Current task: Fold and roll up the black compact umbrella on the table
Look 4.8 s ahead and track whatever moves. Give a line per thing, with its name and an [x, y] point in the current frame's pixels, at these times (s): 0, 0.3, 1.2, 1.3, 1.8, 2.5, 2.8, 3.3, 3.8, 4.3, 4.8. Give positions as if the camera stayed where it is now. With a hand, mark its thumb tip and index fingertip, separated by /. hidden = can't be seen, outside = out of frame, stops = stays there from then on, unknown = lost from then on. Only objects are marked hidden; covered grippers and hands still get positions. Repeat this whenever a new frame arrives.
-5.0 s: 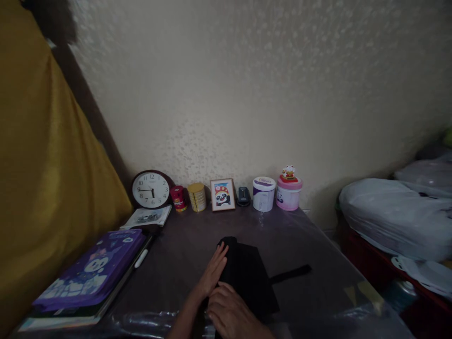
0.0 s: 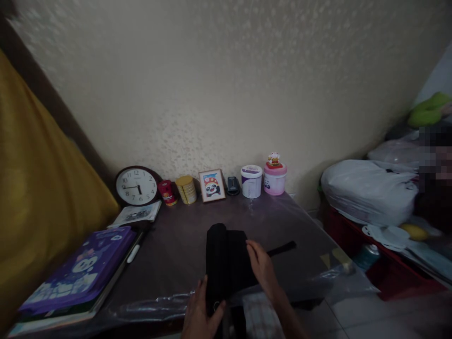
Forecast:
right hand: [248, 248]/[243, 245] [253, 245]/[250, 242] [231, 240]/[228, 234] [229, 238]/[227, 232] [224, 229]/[222, 223] [207, 249]/[206, 238] [205, 264]/[201, 254] [206, 283]/[198, 276] [244, 260]/[239, 253] [248, 248]/[242, 245] [234, 250]/[229, 244]

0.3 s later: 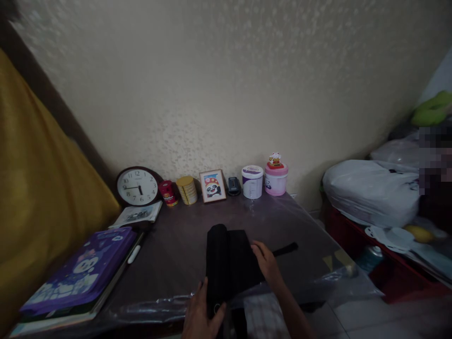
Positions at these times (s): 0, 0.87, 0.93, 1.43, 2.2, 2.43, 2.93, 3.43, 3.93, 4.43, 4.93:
right hand: [254, 246]/[251, 243] [232, 241]/[229, 235] [230, 239]/[228, 233] [225, 230]/[222, 224] [208, 250]/[206, 239] [206, 266]/[202, 255] [206, 285]/[198, 278] [245, 262]/[239, 254] [249, 249]/[243, 246] [235, 252]/[229, 245] [228, 237]/[224, 232]

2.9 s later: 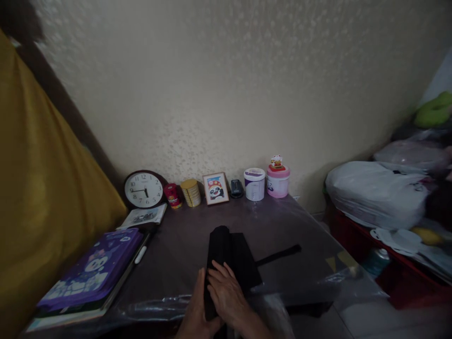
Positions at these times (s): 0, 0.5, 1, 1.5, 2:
right hand: [210, 284]/[202, 277] [247, 262]/[242, 255] [251, 250]/[245, 247] [237, 252]/[232, 246] [231, 238]/[227, 233]

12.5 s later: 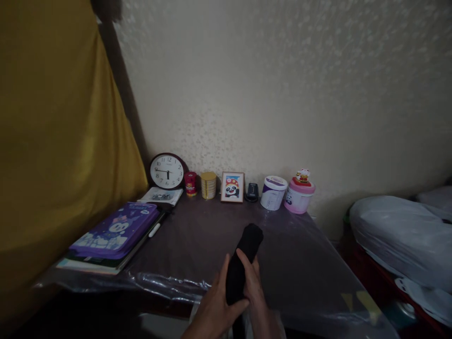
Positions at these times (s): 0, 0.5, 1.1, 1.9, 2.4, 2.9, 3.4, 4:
black compact umbrella: [241, 263] [235, 262] [234, 262] [236, 263] [233, 263] [226, 266] [225, 266] [221, 265]
left hand: [238, 300]/[223, 257] [231, 291]/[226, 259] [228, 289]/[224, 259] [229, 293]/[226, 259] [227, 290]/[218, 260] [213, 304]/[215, 269] [214, 305]/[214, 271] [210, 295]/[202, 267]
right hand: [240, 251]/[243, 246] [233, 254]/[241, 245] [237, 259]/[236, 260] [232, 259]/[229, 257] [247, 247]/[245, 247] [239, 256]/[234, 251] [230, 261]/[230, 263] [270, 255]/[269, 262]

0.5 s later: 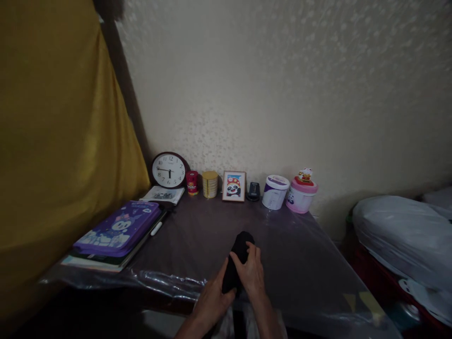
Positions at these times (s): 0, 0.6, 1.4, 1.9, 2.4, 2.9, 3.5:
black compact umbrella: [237, 261] [236, 261] [238, 262] [235, 262] [228, 265] [227, 265] [223, 264]
left hand: [232, 290]/[228, 258] [230, 288]/[226, 258] [231, 292]/[228, 258] [229, 289]/[220, 259] [215, 303]/[217, 267] [215, 304]/[215, 270] [212, 293]/[204, 265]
right hand: [235, 253]/[243, 245] [239, 259]/[238, 260] [234, 258]/[231, 256] [249, 247]/[248, 246] [241, 255]/[236, 251] [232, 260]/[232, 262] [273, 255]/[271, 262]

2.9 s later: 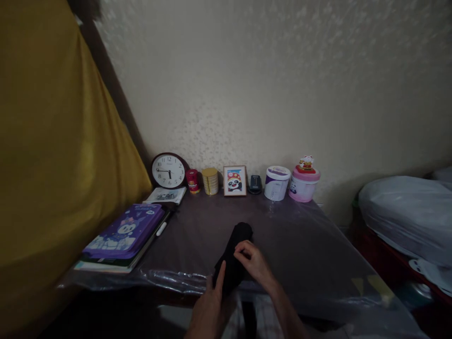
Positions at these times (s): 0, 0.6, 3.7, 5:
black compact umbrella: [232, 258] [228, 258] [246, 248] [261, 259]
left hand: [224, 296]/[221, 264] [219, 286]/[210, 260] [242, 283]/[235, 261] [242, 293]/[240, 263]
right hand: [236, 254]/[236, 255] [277, 245]/[276, 252] [277, 259]/[266, 249] [261, 234]/[250, 224]

